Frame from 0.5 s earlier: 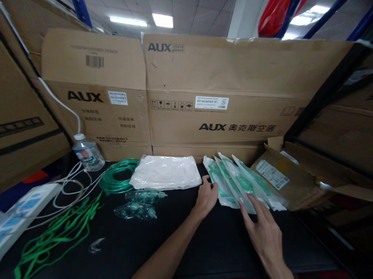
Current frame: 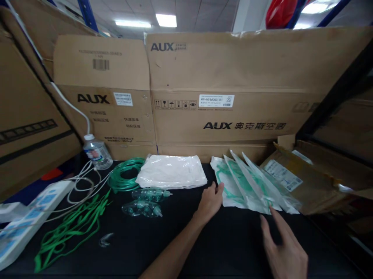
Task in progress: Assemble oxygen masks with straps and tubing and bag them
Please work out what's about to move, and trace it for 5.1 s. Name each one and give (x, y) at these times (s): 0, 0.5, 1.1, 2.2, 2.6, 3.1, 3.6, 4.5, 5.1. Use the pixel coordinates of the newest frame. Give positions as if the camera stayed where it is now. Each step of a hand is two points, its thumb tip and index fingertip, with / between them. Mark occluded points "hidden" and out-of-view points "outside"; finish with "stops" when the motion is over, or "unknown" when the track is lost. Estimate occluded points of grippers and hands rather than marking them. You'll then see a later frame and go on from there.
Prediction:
green transparent oxygen mask: (149, 209) (149, 209) (155, 208) (172, 233) (172, 239) (180, 247) (180, 246) (181, 246) (180, 249)
small metal nose clip: hidden hidden hidden (109, 242) (144, 234) (166, 238) (167, 241) (168, 244) (167, 248)
left hand: (226, 185)/(223, 184) (187, 242)/(194, 239) (132, 243)/(140, 235) (115, 244)/(117, 236) (146, 238)/(148, 228) (171, 244)/(175, 232) (171, 242)/(177, 232) (169, 239)/(173, 235) (169, 240)/(172, 239)
right hand: (261, 220)/(268, 206) (205, 248)/(200, 234) (153, 214)/(160, 206) (167, 243)/(171, 227) (172, 248)/(172, 235) (175, 256)/(174, 243) (178, 258)/(174, 234) (178, 255)/(175, 238) (180, 259)/(176, 245)

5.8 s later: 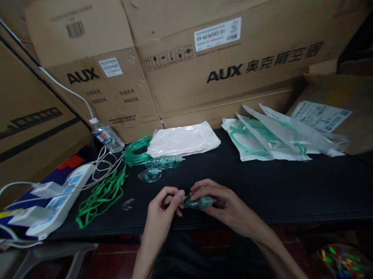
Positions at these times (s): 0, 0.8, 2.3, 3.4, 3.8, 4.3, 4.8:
green transparent oxygen mask: (197, 202) (203, 198) (191, 187) (194, 194) (196, 193) (197, 196) (199, 196)
small metal nose clip: (184, 198) (191, 194) (188, 182) (192, 186) (193, 187) (196, 191) (198, 190)
left hand: (186, 191)/(183, 198) (187, 187)/(194, 201) (186, 186)/(188, 185) (190, 188)/(189, 189) (190, 188)/(191, 187) (192, 194)/(193, 190) (193, 192)/(194, 192)
right hand: (198, 207)/(191, 203) (194, 199)/(196, 195) (194, 185)/(185, 184) (196, 188)/(190, 185) (200, 193)/(194, 194) (200, 196)/(195, 196) (201, 190)/(196, 187)

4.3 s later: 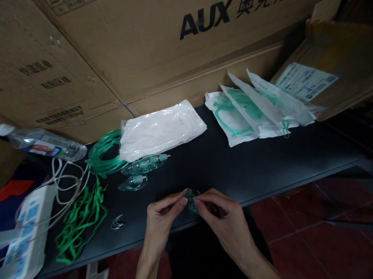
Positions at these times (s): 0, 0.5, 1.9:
right hand: (195, 202)/(190, 205) (196, 201)/(189, 197) (198, 203)/(193, 205)

